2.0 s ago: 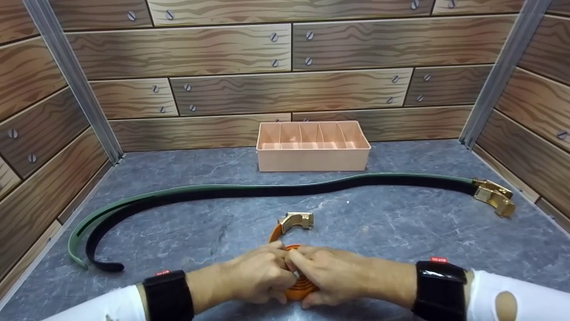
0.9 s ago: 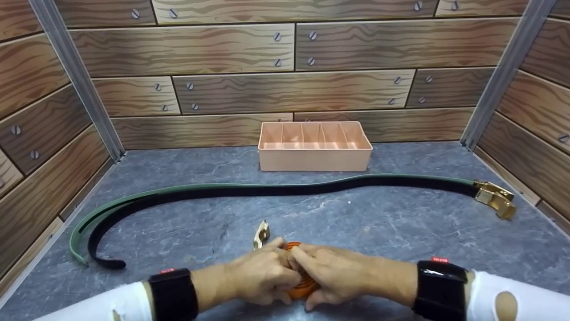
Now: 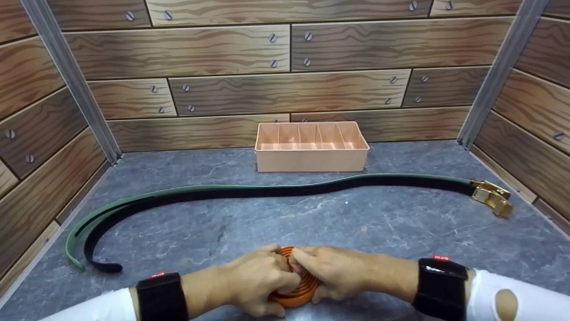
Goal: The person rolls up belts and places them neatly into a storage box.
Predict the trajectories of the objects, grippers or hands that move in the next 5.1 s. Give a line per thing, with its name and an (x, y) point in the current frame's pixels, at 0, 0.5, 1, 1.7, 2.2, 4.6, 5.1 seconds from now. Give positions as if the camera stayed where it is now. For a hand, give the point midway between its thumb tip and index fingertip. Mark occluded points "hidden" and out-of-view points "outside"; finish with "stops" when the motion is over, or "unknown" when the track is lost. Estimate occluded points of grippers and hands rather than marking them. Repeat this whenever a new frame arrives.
orange belt with gold buckle: (301, 285) (304, 273) (290, 284) (290, 285) (291, 286) (313, 263) (305, 265)

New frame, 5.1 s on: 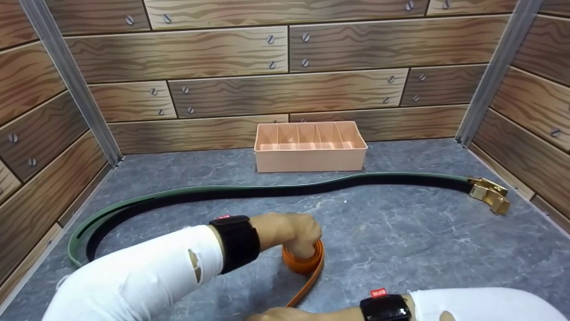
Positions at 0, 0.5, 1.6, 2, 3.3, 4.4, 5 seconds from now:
orange belt with gold buckle: (305, 263) (313, 258) (313, 255) (272, 269) (297, 256) (297, 260) (299, 266)
left hand: (312, 248) (308, 263) (312, 261) (313, 259) (309, 255) (304, 252) (304, 258)

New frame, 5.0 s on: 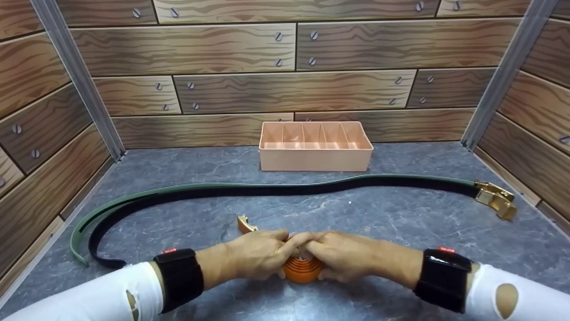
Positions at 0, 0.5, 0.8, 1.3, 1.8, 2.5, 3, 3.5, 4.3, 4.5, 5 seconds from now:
orange belt with gold buckle: (303, 267) (299, 264) (300, 265) (307, 265) (303, 268) (320, 284) (320, 281) (319, 271) (313, 206) stops
left hand: (308, 259) (308, 259) (310, 257) (322, 260) (307, 264) (319, 278) (324, 283) (333, 267) (320, 198) stops
right hand: (318, 268) (310, 267) (310, 265) (313, 269) (316, 268) (337, 275) (341, 265) (340, 246) (319, 213) (317, 209) (317, 204)

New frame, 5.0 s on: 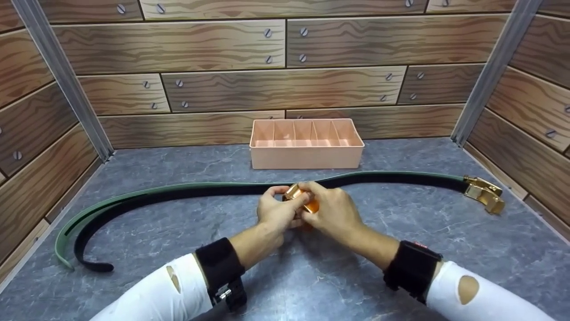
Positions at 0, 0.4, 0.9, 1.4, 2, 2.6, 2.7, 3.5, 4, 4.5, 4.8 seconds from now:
orange belt with gold buckle: (304, 203) (305, 203) (310, 204) (302, 200) (303, 205) (307, 207) (308, 206) (307, 205) (308, 205) (335, 141) (352, 122)
left hand: (307, 196) (308, 196) (308, 192) (300, 190) (299, 206) (309, 207) (310, 207) (306, 206) (306, 208) (288, 197) (271, 207)
right hand: (307, 202) (310, 205) (315, 206) (310, 207) (312, 203) (313, 204) (313, 202) (315, 204) (318, 215) (346, 154) (361, 131)

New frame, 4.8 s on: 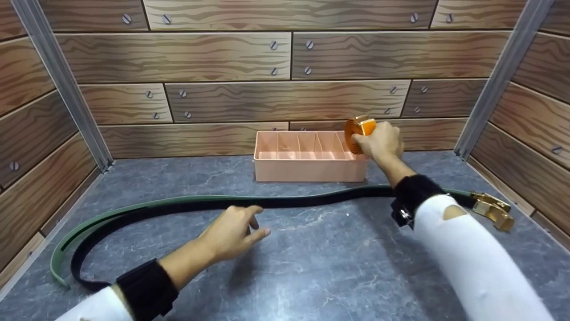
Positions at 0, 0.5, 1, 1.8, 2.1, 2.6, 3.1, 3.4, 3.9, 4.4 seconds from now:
orange belt with gold buckle: (358, 135) (350, 138) (349, 142) (348, 145) (349, 147) stops
left hand: (276, 222) (278, 234) (279, 242) (281, 244) (279, 245) (278, 250) (276, 248) (273, 238) (265, 229) (264, 228)
right hand: (367, 144) (357, 151) (358, 152) (357, 148) (356, 145) (355, 152) (357, 151) (360, 150) (357, 156) (358, 156)

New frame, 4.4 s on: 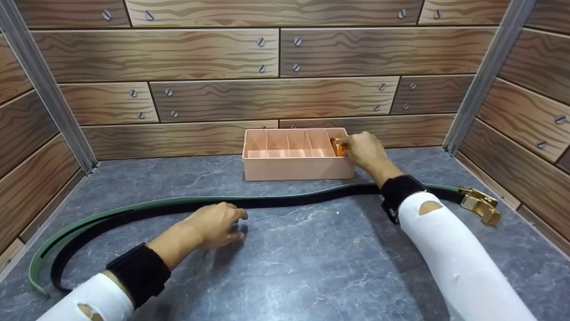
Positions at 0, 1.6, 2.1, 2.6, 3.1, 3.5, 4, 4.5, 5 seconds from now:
right hand: (348, 154) (304, 232) (313, 311) outside (326, 295) (330, 308) (330, 311) (327, 309) (325, 295)

